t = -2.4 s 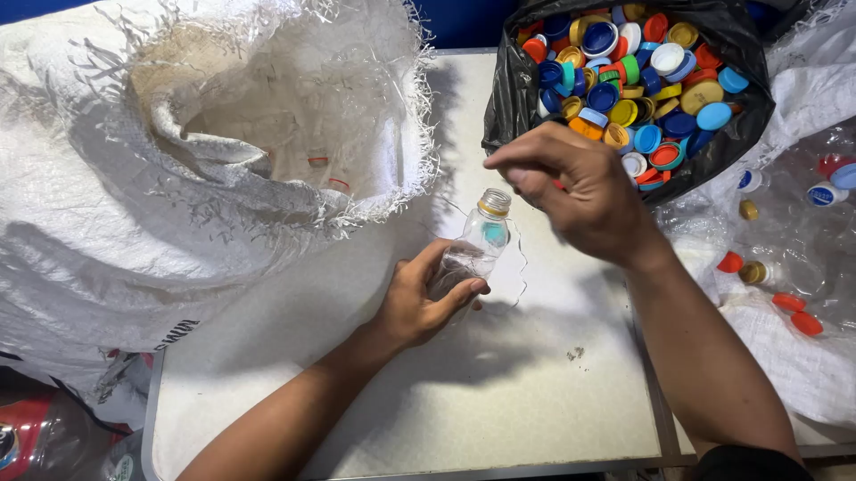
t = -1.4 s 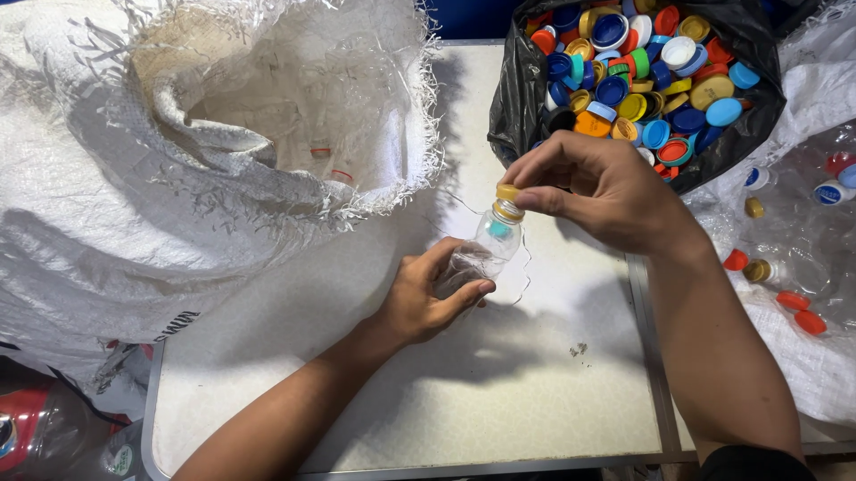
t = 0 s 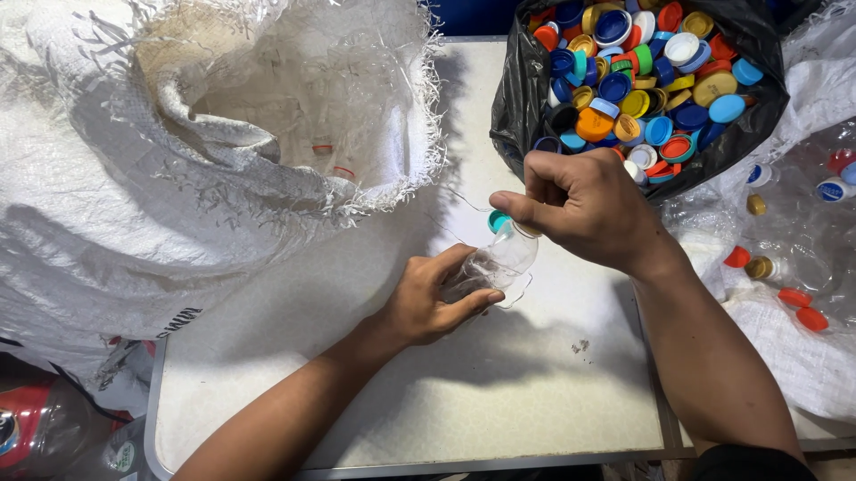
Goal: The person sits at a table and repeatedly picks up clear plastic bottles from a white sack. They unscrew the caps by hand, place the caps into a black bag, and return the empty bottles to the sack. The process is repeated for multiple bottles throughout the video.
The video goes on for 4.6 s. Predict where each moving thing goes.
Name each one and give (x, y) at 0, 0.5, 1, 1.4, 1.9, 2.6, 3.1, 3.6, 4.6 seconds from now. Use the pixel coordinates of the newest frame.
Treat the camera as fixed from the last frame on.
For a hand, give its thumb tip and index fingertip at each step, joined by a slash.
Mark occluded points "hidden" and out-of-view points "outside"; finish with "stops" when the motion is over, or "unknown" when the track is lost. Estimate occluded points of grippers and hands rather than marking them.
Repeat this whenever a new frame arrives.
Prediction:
clear plastic bottle with yellow neck ring: (492, 265) (495, 265) (499, 268) (500, 268) (471, 239) outside (833, 168) hidden hidden
mustard yellow bottle cap: hidden hidden hidden hidden (405, 221) (833, 138) hidden hidden hidden
left hand: (498, 296)/(491, 271) (499, 295)/(483, 275) (507, 302)/(488, 282) (507, 303)/(488, 275) (475, 271)/(459, 213) (477, 260)/(449, 213) (481, 259)/(453, 216) (486, 257)/(471, 227) (482, 263)/(474, 263)
right hand: (499, 201)/(548, 214) (507, 194)/(521, 199) (508, 204)/(509, 202) (507, 208)/(508, 205) (495, 267)/(492, 219) outside (782, 179)/(825, 140) (842, 163)/outside (516, 245)/(501, 185)

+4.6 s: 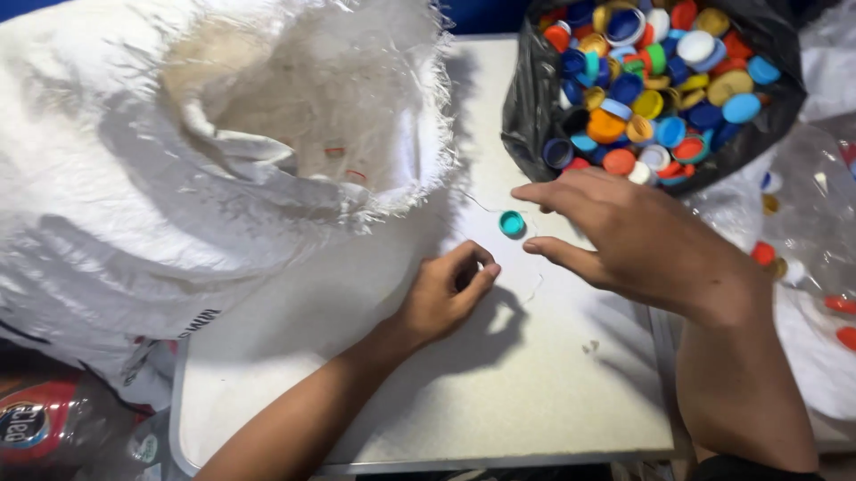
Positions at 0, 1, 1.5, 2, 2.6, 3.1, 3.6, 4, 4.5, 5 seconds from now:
crumpled clear bottle with red neck ring: hidden (428, 108) (478, 234) (489, 255) (509, 271) (516, 283) (530, 296) (530, 298) (530, 298) (530, 306)
red-orange bottle cap: (604, 199) (604, 199) (604, 199) (604, 199) (604, 199) (604, 199) (595, 203) (594, 202) (594, 205) (571, 251)
left hand: (496, 270)/(487, 271) (495, 271)/(485, 271) (477, 250)/(474, 214) (467, 243)/(473, 210) (490, 267)/(503, 230) (513, 280)/(499, 258) (517, 292)/(508, 274) (518, 292)/(510, 274) (517, 292)/(510, 273) (515, 300)/(515, 277)
right hand: (530, 256)/(517, 195) (412, 114)/(403, 74) (495, 286)/(514, 273) (510, 277)/(532, 281) (630, 200)/(634, 168) (605, 234)/(610, 194) (593, 222)/(601, 189) (594, 224)/(599, 188) (599, 227)/(595, 191) (589, 274)/(559, 243)

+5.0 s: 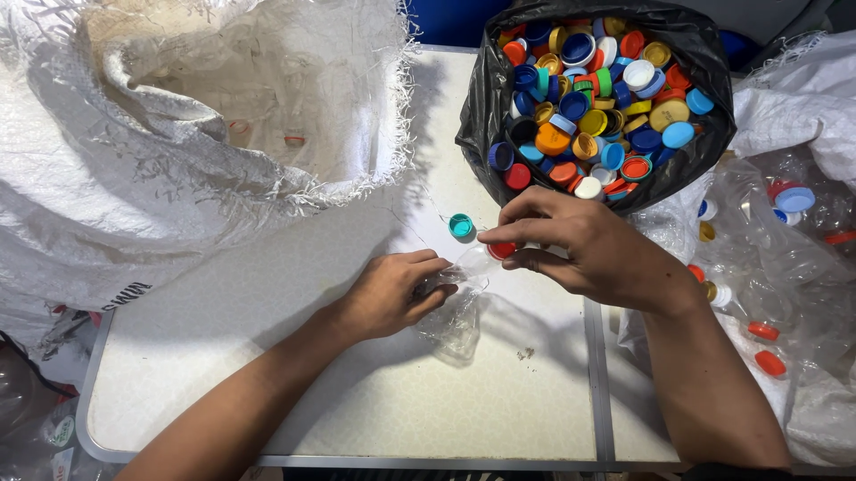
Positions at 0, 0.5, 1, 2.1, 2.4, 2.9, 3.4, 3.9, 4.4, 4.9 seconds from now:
crumpled clear bottle with red neck ring: (463, 302) (460, 301) (457, 308) (461, 306) (460, 312) (461, 316) (573, 215) (626, 169) (619, 176) (613, 180)
red-orange bottle cap: (502, 249) (505, 239) (513, 260) (501, 238) (512, 250) (516, 252) (658, 190) (746, 141) (724, 137) (714, 138)
right hand: (507, 268)/(480, 236) (496, 257)/(494, 226) (516, 280)/(496, 251) (481, 252)/(486, 228) (480, 247)/(482, 238) (476, 264)/(486, 241) (595, 199)/(636, 170) (700, 133)/(732, 131) (678, 128)/(722, 131) (657, 134)/(710, 120)

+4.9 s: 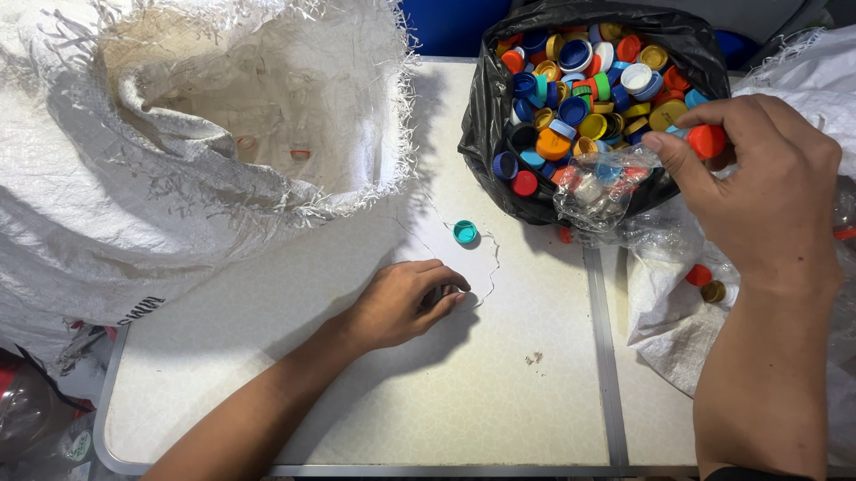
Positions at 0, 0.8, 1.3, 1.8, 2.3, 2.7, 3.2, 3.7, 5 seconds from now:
crumpled clear bottle with red neck ring: (610, 184) (599, 205) (607, 201) (560, 213) (512, 332) (512, 332) (681, 325) hidden hidden
red-orange bottle cap: (706, 140) (686, 141) (701, 134) (545, 126) (605, 169) (650, 201) (702, 238) hidden hidden
white woven sack of capped bottles: (695, 287) (695, 287) (695, 287) (695, 287) (695, 287) (695, 287) (695, 287) (695, 287) outside
left hand: (461, 300)/(462, 289) (461, 301)/(462, 290) (462, 301)/(461, 289) (459, 297)/(459, 286) (454, 302)/(457, 292) (459, 302)/(460, 291) (519, 322)/(524, 314) (646, 252)/(682, 212) outside
right hand: (647, 138)/(698, 123) (641, 145)/(673, 130) (661, 138)/(690, 118) (545, 171)/(562, 150) (431, 181)/(439, 159) (497, 334)/(501, 253) (639, 389)/(650, 349) (795, 310)/(851, 292) (710, 300)/(810, 253)

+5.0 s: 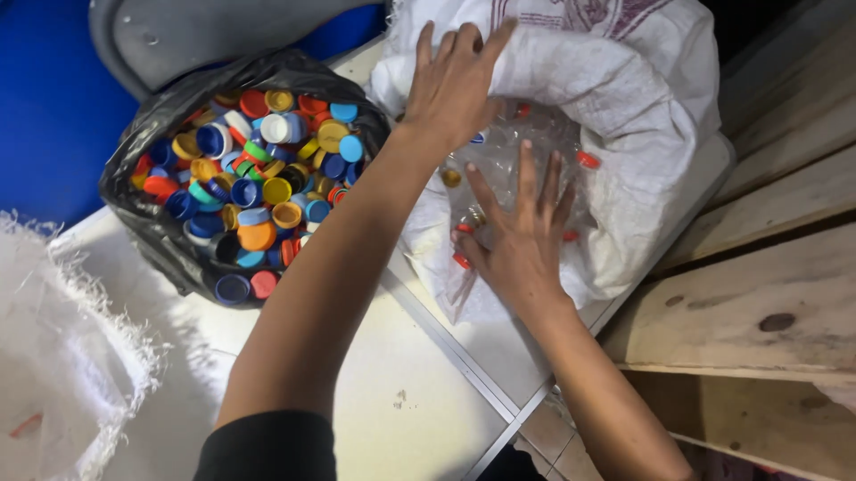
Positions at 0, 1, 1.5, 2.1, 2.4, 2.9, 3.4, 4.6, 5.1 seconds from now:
white woven sack of capped bottles: (575, 140) (574, 126) (572, 132) (501, 172) (185, 316) stops
left hand: (497, 107)/(509, 20) (500, 103)/(528, 69) (497, 115)/(519, 78) (382, 326)/(380, 271) (261, 399)/(254, 366) (308, 390)/(305, 383) (294, 404)/(294, 399) (311, 413)/(288, 422) (229, 415)/(165, 413)
right hand: (457, 239)/(472, 169) (484, 96)/(524, 61) (447, 218)/(452, 183) (422, 246)/(420, 231) (285, 306)/(280, 255) outside (63, 350)/(79, 354) (22, 425)/outside (89, 396)/(28, 350)

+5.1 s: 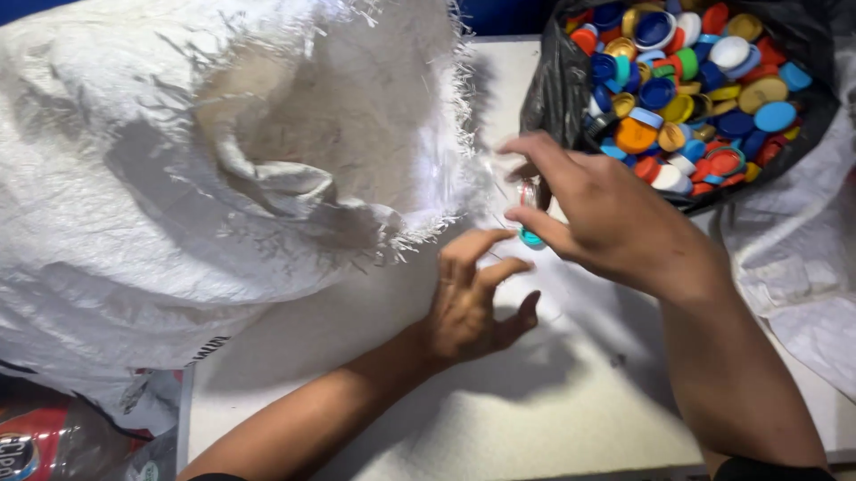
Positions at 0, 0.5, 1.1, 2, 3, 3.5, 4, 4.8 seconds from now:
small clear bottle with red neck ring: (515, 194) (490, 249) (496, 249) (498, 251) (506, 265) stops
left hand: (535, 294)/(526, 260) (499, 260)/(491, 227) (507, 255)/(499, 235) (511, 262)/(504, 249) (520, 276)/(521, 242) stops
right hand: (513, 208)/(502, 141) (601, 198)/(601, 164) (663, 149)/(675, 111) (736, 109)/(736, 97) (566, 248)/(546, 216) (528, 243)/(531, 228) (559, 255)/(544, 220) (555, 241)/(534, 224)

